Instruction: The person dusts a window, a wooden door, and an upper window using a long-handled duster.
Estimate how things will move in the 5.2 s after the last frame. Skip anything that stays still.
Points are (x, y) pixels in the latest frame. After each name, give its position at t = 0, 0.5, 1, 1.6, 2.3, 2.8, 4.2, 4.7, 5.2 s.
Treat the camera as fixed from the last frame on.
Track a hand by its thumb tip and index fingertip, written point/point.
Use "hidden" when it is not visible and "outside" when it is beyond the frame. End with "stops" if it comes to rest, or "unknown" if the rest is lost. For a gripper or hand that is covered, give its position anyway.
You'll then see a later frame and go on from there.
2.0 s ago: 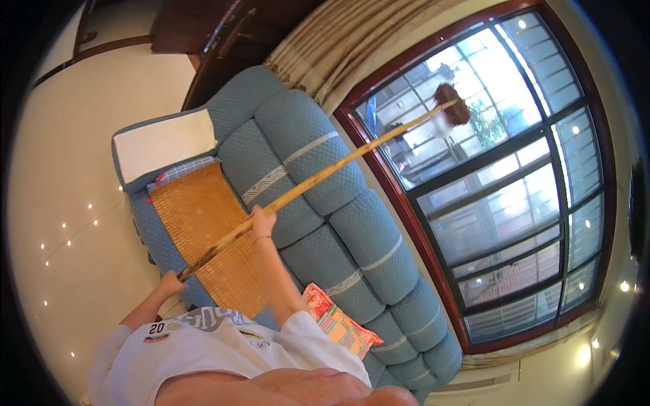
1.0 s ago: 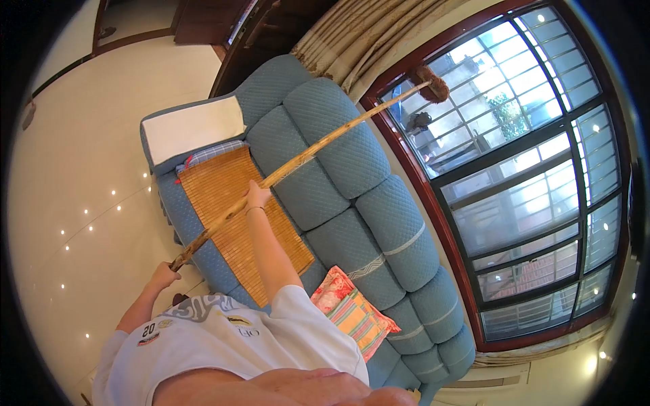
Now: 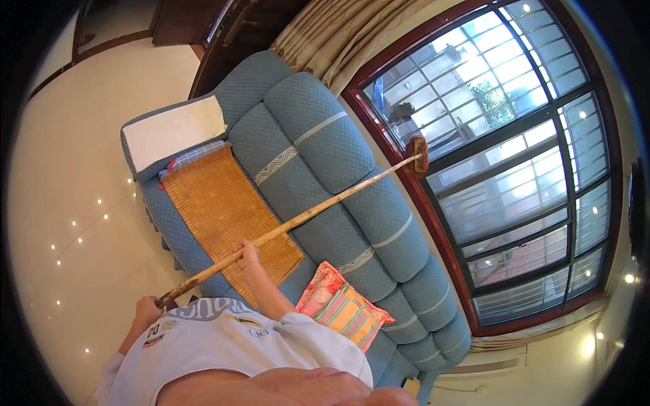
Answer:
long wooden-handled duster with brown head: (290, 224) (314, 202) (310, 163) (273, 171) (236, 191) (228, 159) (140, 56) (135, 12) (133, 1)
left hand: (162, 308)/(158, 305) (178, 297)/(174, 293) (191, 285)/(185, 285) (169, 300)/(166, 300) (145, 305)/(142, 303) (115, 271)/(112, 266) (50, 226)/(51, 224) (57, 198)/(54, 200) (54, 163)/(52, 165)
right hand: (239, 238)/(240, 244) (256, 226)/(254, 230) (257, 195)/(261, 198) (228, 201)/(232, 205) (203, 209)/(205, 211) (204, 166)/(203, 171) (86, 75)/(87, 75) (72, 46)/(74, 43) (85, 24)/(87, 23)

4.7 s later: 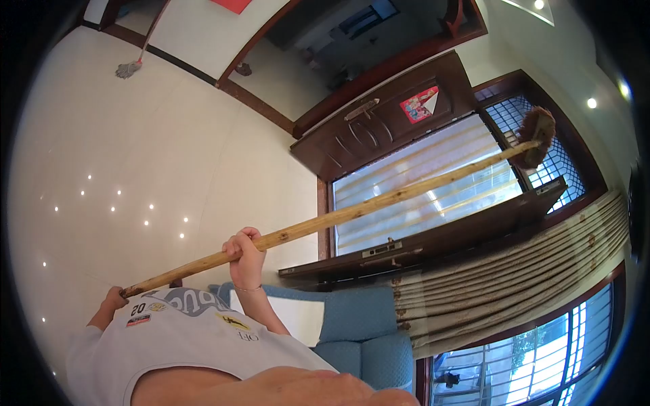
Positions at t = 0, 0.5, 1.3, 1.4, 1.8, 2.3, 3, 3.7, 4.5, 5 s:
long wooden-handled duster with brown head: (330, 219) (322, 149) (341, 105) (345, 104) (352, 95) (358, 85) (376, 89) (390, 95) (373, 77) (359, 77)
left hand: (127, 303)/(123, 298) (137, 251)/(133, 246) (198, 156)/(194, 155) (206, 157)/(202, 155) (229, 149)/(223, 148) (246, 129)/(241, 128) (286, 111)/(282, 110) (316, 102)/(313, 101) (285, 104)/(282, 104) (255, 112)/(253, 112)
right hand: (238, 235)/(244, 233) (261, 143)/(264, 144) (308, 92)/(311, 93) (313, 93)/(316, 93) (327, 87)/(328, 88) (338, 77)/(339, 78) (364, 82)/(365, 83) (388, 90)/(388, 92) (364, 71)/(364, 72) (343, 70)/(343, 71)

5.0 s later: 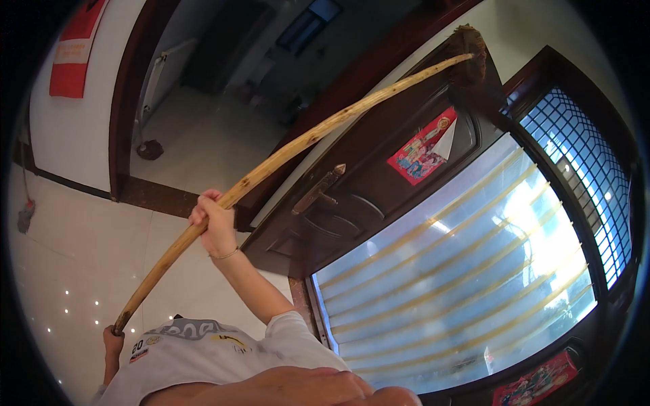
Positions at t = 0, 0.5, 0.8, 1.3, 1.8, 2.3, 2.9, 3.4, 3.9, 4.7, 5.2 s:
long wooden-handled duster with brown head: (282, 155) (290, 174) (313, 189) (352, 193) (344, 209) (303, 239) (275, 259) (324, 228) (320, 190) (249, 172) (224, 227)
left hand: (118, 332)/(116, 333) (119, 340)/(117, 341) (130, 328)/(129, 330) (178, 298)/(172, 299) (167, 300)/(161, 300) (111, 318)/(105, 318) (79, 327)/(75, 325) (136, 323)/(132, 322) (149, 333)/(143, 332) (84, 333)/(84, 334) (69, 364)/(67, 364)
right hand: (202, 197)/(206, 196) (220, 218)/(223, 216) (262, 217)/(265, 217) (330, 197)/(332, 197) (321, 212)/(323, 210) (262, 249)/(265, 247) (230, 269)/(232, 266) (286, 241)/(288, 237) (263, 225)/(265, 221) (176, 201)/(177, 196) (154, 258)/(156, 249)

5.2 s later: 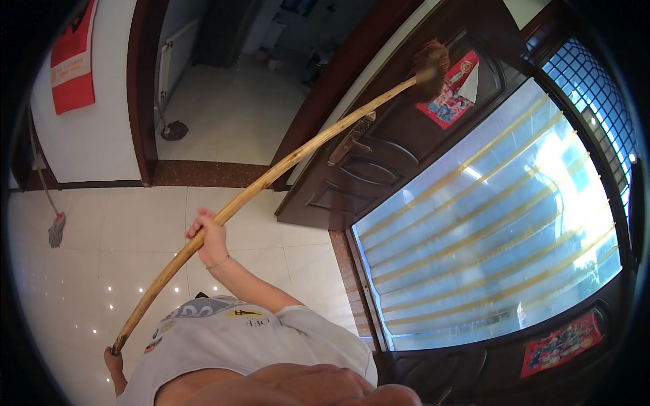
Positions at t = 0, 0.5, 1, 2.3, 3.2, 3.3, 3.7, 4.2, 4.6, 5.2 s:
long wooden-handled duster with brown head: (264, 182) (252, 212) (272, 174) (262, 167) (240, 227) (244, 227) (282, 218) (339, 191) (368, 159) (323, 202)
left hand: (117, 351)/(115, 353) (109, 381)/(108, 383) (144, 349)/(139, 353) (141, 386)/(136, 381) (101, 392)/(96, 393) (96, 381)/(91, 381) (97, 346)/(94, 345) (132, 303)/(129, 300) (161, 266)/(157, 264) (106, 289)/(103, 286)
right hand: (199, 218)/(200, 210) (180, 266)/(179, 260) (209, 217)/(211, 217) (213, 213)/(217, 217) (203, 275)/(202, 268) (212, 264)/(213, 257) (263, 228)/(265, 228) (330, 189)/(331, 196) (367, 153)/(367, 161) (319, 194)/(320, 201)

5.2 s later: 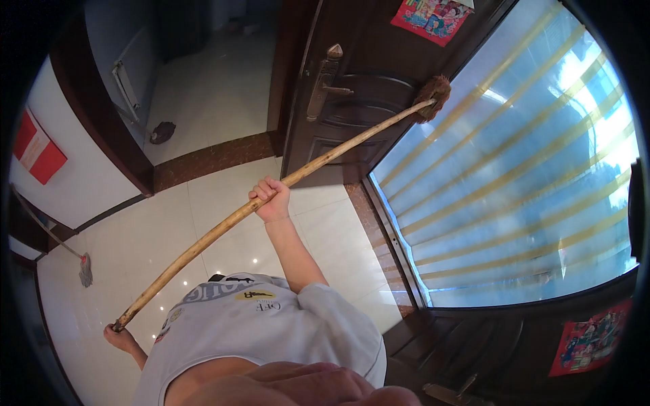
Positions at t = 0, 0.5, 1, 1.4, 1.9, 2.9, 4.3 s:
long wooden-handled duster with brown head: (289, 181) (240, 208) (194, 205) (193, 194) (224, 216) (273, 220) (237, 247)
left hand: (116, 328)/(112, 327) (105, 366)/(103, 368) (115, 402)/(112, 401) (112, 391)/(110, 391) (100, 383)/(98, 383) (116, 360)/(116, 366) (118, 397)/(120, 403)
right hand: (270, 180)/(273, 188) (201, 230)/(207, 233) (126, 289)/(131, 283) (126, 272)/(130, 267) (183, 251)/(189, 249) (257, 219)/(262, 225) (210, 261)/(214, 266)

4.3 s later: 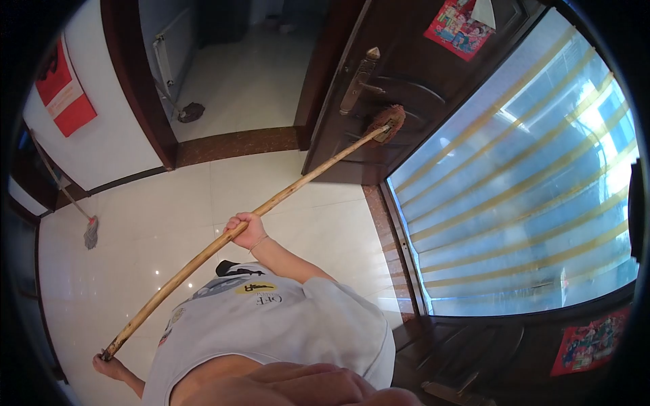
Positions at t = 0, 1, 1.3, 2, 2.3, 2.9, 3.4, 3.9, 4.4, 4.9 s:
long wooden-handled duster with brown head: (265, 207) (311, 213) (294, 238) (276, 262) (315, 253) (346, 234) (314, 256) (297, 263) (325, 253) (354, 234)
left hand: (99, 350)/(100, 356) (160, 384)/(159, 387) outside outside outside (181, 394)/(182, 403) outside outside outside (188, 399)/outside
right hand: (238, 215)/(241, 219) (290, 228)/(296, 232) (270, 258)/(275, 262) (257, 281)/(262, 285) (301, 252)/(305, 257) (331, 227)/(334, 234) (297, 257)/(302, 262) (282, 267)/(288, 271) (308, 246)/(313, 251) (340, 230)/(344, 235)

